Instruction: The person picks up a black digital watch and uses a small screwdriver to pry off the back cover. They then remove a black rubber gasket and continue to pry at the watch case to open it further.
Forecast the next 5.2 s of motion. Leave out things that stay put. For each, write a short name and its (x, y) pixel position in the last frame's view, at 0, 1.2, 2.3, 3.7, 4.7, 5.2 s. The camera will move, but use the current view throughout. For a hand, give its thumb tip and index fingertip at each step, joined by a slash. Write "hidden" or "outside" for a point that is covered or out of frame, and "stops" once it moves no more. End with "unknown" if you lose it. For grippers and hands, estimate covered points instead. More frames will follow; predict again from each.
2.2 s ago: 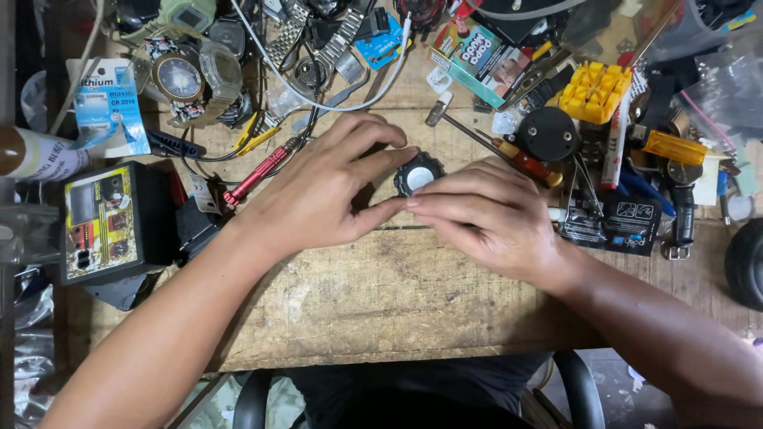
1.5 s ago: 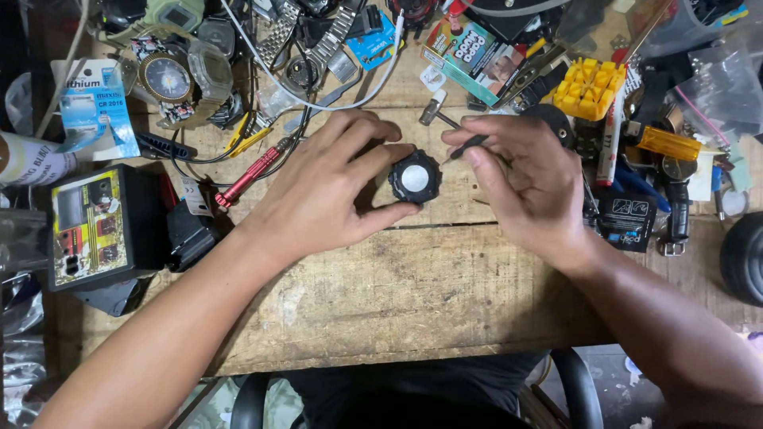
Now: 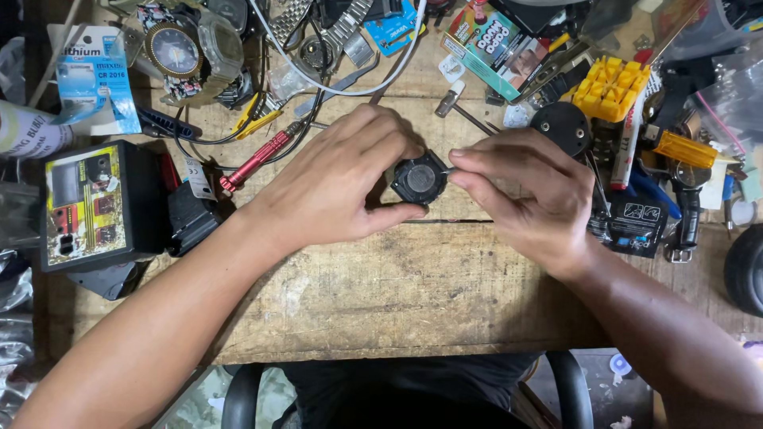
small black screwdriver: (463, 170) (459, 177) (467, 180) (463, 180) (470, 170) (496, 258)
left hand: (427, 219)/(414, 156) (420, 215)/(424, 157) (419, 212)/(429, 151) (417, 211)/(422, 165) (414, 217)/(430, 160) (415, 208)/(423, 158)
right hand: (448, 180)/(462, 158) (467, 175)/(455, 158) (466, 184)/(466, 151) (459, 187)/(462, 171) (474, 171)/(466, 148) (492, 181)/(464, 184)

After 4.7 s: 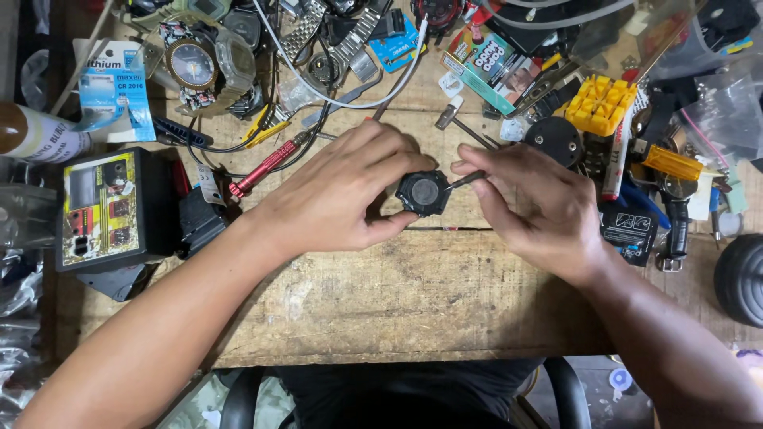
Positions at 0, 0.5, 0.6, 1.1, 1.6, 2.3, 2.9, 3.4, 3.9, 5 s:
small black screwdriver: (469, 179) (493, 263) (512, 272) (555, 259) (518, 265) (484, 185) (481, 199) (475, 198) (467, 197) (474, 195)
right hand: (472, 180)/(464, 157) (489, 189)/(462, 192) (492, 217)/(472, 222) (559, 289)/(553, 266) (521, 286)/(513, 260) (473, 197)/(474, 183) (460, 211)/(462, 195) (463, 210)/(464, 195) (461, 211)/(458, 195) (466, 200)/(465, 194)

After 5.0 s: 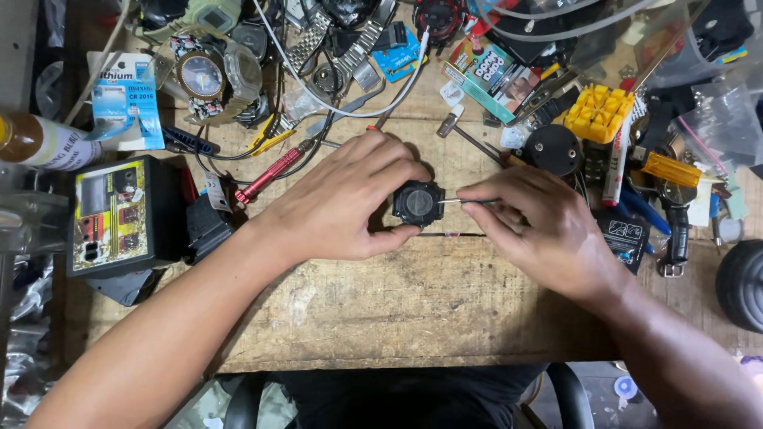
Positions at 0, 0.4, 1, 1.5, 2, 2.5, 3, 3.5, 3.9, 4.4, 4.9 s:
black digital watch case: (418, 203) (419, 202) (421, 201) (423, 200) (424, 200) (427, 195) (438, 191) (434, 194) (430, 196) stops
small black screwdriver: (475, 201) (479, 200) (480, 201) (479, 203) (477, 208) (483, 209) (482, 211) (479, 212) (474, 212) (478, 215) (486, 212)
left hand: (417, 234)/(424, 183) (416, 232)/(424, 182) (417, 234)/(422, 186) (417, 235)/(418, 188) (418, 238)/(420, 187) (413, 228)/(431, 180) (421, 224)/(438, 175) (415, 227)/(434, 179) stops
right hand: (466, 207)/(466, 200) (467, 210)/(466, 200) (468, 210)/(466, 199) (466, 211)/(465, 202) (465, 220)/(463, 209) (468, 219)/(467, 208) (469, 226)/(469, 207) (459, 228)/(463, 208) (458, 224)/(462, 211) (461, 228)/(464, 214) (462, 221)/(469, 204)

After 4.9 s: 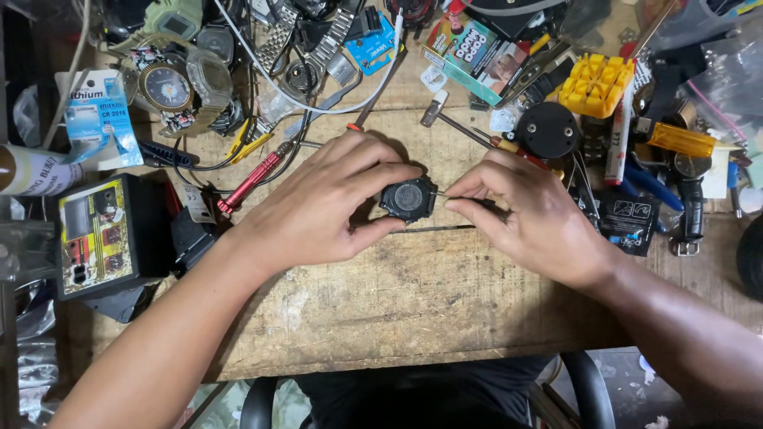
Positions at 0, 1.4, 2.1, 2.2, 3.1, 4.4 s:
small black screwdriver: (477, 201) (488, 175) (502, 185) (503, 185) (510, 195) hidden
black ring-shaped watch back cover: (408, 197) (413, 160) (442, 182) (443, 181) (444, 187) (488, 146)
left hand: (402, 228)/(418, 176) (394, 175)/(410, 163) (393, 185)/(420, 222) (396, 186)/(420, 221) (413, 203)/(418, 224) (319, 112)/(327, 121)
right hand: (452, 212)/(458, 194) (468, 190)/(471, 169) (474, 186)/(482, 196) (476, 188)/(482, 193) (481, 197)/(486, 191) (513, 161)/(531, 162)

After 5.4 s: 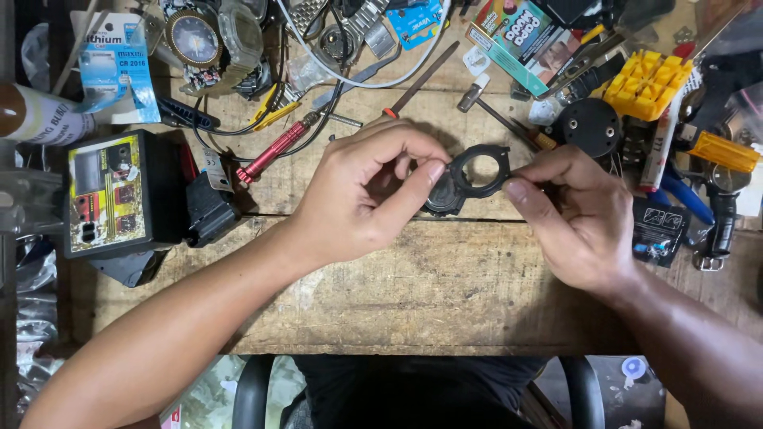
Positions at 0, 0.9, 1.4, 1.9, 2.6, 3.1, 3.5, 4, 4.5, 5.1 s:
small black screwdriver: hidden (533, 179) (510, 154) (515, 167) (497, 166) (493, 167) (485, 182) stops
black ring-shaped watch back cover: (480, 170) (418, 117) stops
left hand: (439, 165)/(444, 166) (405, 132)/(395, 133) (402, 150)/(396, 149) (443, 227)/(448, 166) (456, 233)/(450, 164) (450, 232)/(435, 188) (449, 235)/(437, 188) (452, 228)/(437, 187) stops
right hand: (515, 182)/(521, 182) (510, 176)/(503, 157) (516, 170)/(505, 138) (511, 180)/(496, 156) (490, 180)/(511, 146) (487, 182)/(507, 149) (488, 188)/(494, 171) (485, 195)/(478, 180) stops

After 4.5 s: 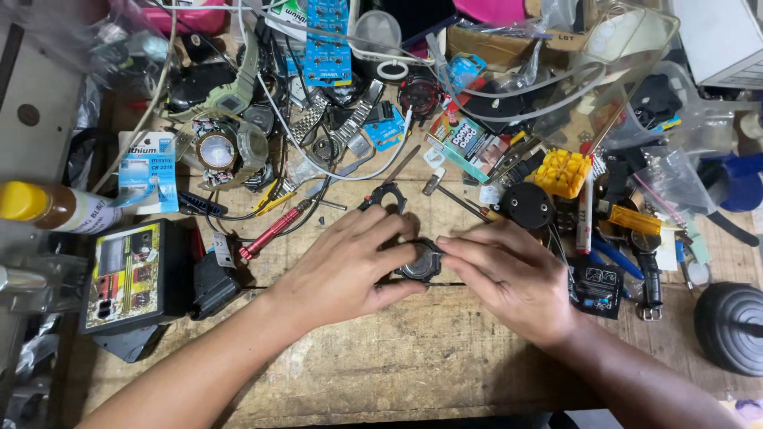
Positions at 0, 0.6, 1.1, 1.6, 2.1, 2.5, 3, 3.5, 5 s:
small black screwdriver: (445, 250) (443, 250) (446, 248) (443, 250) (441, 252) (444, 250) (450, 247) (445, 256) (462, 245)
left hand: (424, 292)/(411, 257) (424, 292)/(409, 259) (423, 292)/(408, 259) (423, 293)/(407, 260) (423, 294)/(404, 259) (422, 294)/(404, 261) (417, 293)/(404, 261) (417, 292)/(406, 260) (412, 281)/(406, 237)
right hand: (442, 262)/(442, 246) (443, 261)/(441, 247) (447, 257)/(441, 242) (453, 251)/(441, 241) (441, 259)/(438, 243) (446, 255)/(444, 239) (455, 252)/(447, 229) (448, 261)/(442, 249) (468, 251)/(472, 239)

